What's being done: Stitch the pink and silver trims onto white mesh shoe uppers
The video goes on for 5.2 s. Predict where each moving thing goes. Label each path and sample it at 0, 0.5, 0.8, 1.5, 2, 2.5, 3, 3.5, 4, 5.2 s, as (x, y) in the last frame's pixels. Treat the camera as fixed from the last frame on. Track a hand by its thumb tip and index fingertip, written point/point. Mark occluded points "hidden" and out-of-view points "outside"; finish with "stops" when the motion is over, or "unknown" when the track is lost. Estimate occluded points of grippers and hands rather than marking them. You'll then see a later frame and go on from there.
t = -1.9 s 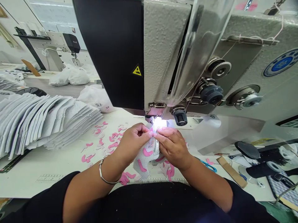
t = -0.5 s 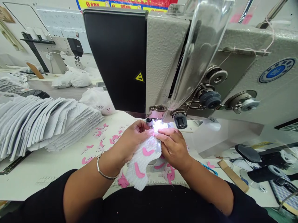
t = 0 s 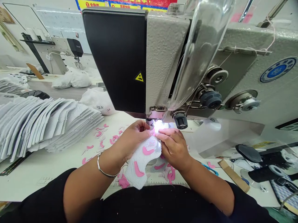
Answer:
white mesh shoe upper with pink trims: (146, 154) (146, 153) (146, 152) (145, 150) (146, 145) (143, 138) (142, 137) (144, 140) (145, 144) (145, 144)
left hand: (154, 131)/(150, 130) (155, 132)/(152, 128) (155, 130)/(152, 127) (155, 130)/(153, 126) (150, 141)/(151, 138) (136, 131)/(133, 131) (127, 131)/(124, 131) (133, 131)/(134, 131) (144, 134)/(145, 132) (144, 138)/(141, 135)
right hand: (161, 139)/(155, 135) (162, 139)/(156, 134) (162, 138)/(156, 134) (162, 137)/(156, 131) (158, 138)/(155, 129) (155, 141)/(154, 130) (160, 135)/(155, 129) (155, 138)/(155, 129) (160, 140)/(156, 134) (163, 139)/(156, 132)

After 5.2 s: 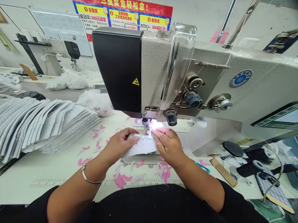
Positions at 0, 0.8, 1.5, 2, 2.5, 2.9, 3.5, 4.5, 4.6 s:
white mesh shoe upper with pink trims: (141, 142) (143, 143) (144, 144) (145, 138) (142, 150) (143, 150) (143, 152) (140, 145) (139, 144)
left hand: (140, 137)/(138, 135) (141, 134)/(136, 138) (140, 140)/(136, 137) (150, 164)/(150, 165) (144, 135)/(141, 132) (147, 136)/(146, 136) (150, 133)/(148, 137) (150, 129)/(149, 129) (150, 129)/(149, 129)
right hand: (158, 138)/(152, 131) (176, 135)/(173, 131) (171, 139)/(170, 141) (154, 159)/(155, 160) (154, 135)/(155, 138) (153, 129)/(154, 135) (153, 131)/(157, 137) (161, 136)/(153, 129) (160, 136)/(153, 129)

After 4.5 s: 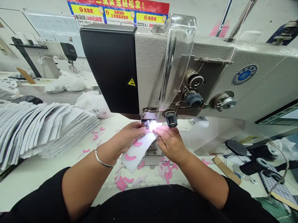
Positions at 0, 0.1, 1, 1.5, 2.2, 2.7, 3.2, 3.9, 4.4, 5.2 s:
white mesh shoe upper with pink trims: (140, 147) (139, 146) (137, 143) (151, 136) (151, 133) (151, 133) (150, 132) (151, 133) (146, 132) (145, 136)
left hand: (150, 130)/(148, 130) (150, 130)/(148, 130) (149, 131)/(147, 132) (151, 142)/(153, 134) (147, 139)/(153, 132) (146, 139)/(153, 132) (146, 137)/(151, 133) (145, 136)/(150, 132) (142, 131)/(145, 127) (146, 129)/(146, 125)

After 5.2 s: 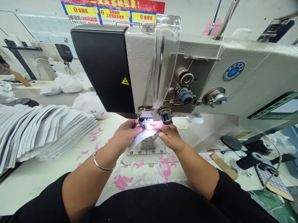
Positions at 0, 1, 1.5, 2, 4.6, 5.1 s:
white mesh shoe upper with pink trims: (142, 135) (143, 136) (143, 134) (144, 133) (135, 145) (133, 146)

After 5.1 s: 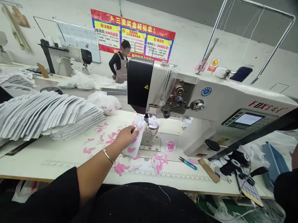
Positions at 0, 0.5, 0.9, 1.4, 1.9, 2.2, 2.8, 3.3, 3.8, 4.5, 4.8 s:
white mesh shoe upper with pink trims: (135, 138) (137, 134) (139, 134) (138, 132) (139, 135) stops
blue thread snips: (189, 164) (189, 164) (189, 164) (189, 164) (189, 164) (189, 164) (179, 158) (180, 158) (167, 150) (143, 121) (144, 120)
metal bobbin cover: (153, 126) (153, 126) (154, 125) (165, 130) (161, 131) stops
left hand: (140, 131)/(137, 132) (136, 135)/(137, 130) (136, 139)/(139, 132) (131, 136)/(134, 132) (128, 137)/(132, 136) (129, 135)/(132, 134) (127, 136)/(130, 135) stops

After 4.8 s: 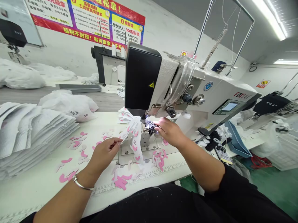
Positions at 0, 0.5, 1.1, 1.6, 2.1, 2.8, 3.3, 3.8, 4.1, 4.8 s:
small metal bobbin: hidden hidden hidden hidden hidden (115, 156) (114, 157) (117, 160) (128, 156) (117, 159)
left hand: (119, 143)/(121, 142) (119, 143)/(121, 142) (120, 143)/(122, 142) (119, 144)/(121, 142) (121, 143)/(122, 141) (124, 147)/(123, 150) (124, 148)/(125, 151) (125, 148)/(129, 155) (128, 155)/(127, 160) (125, 150)/(124, 155)
right hand: (156, 127)/(153, 124) (157, 128)/(155, 124) (157, 130)/(154, 126) (154, 130)/(151, 123) (157, 130)/(152, 124) (157, 128)/(158, 131) (154, 128)/(155, 130) (144, 149)/(137, 141) (134, 165)/(129, 154) (189, 116)/(185, 112)

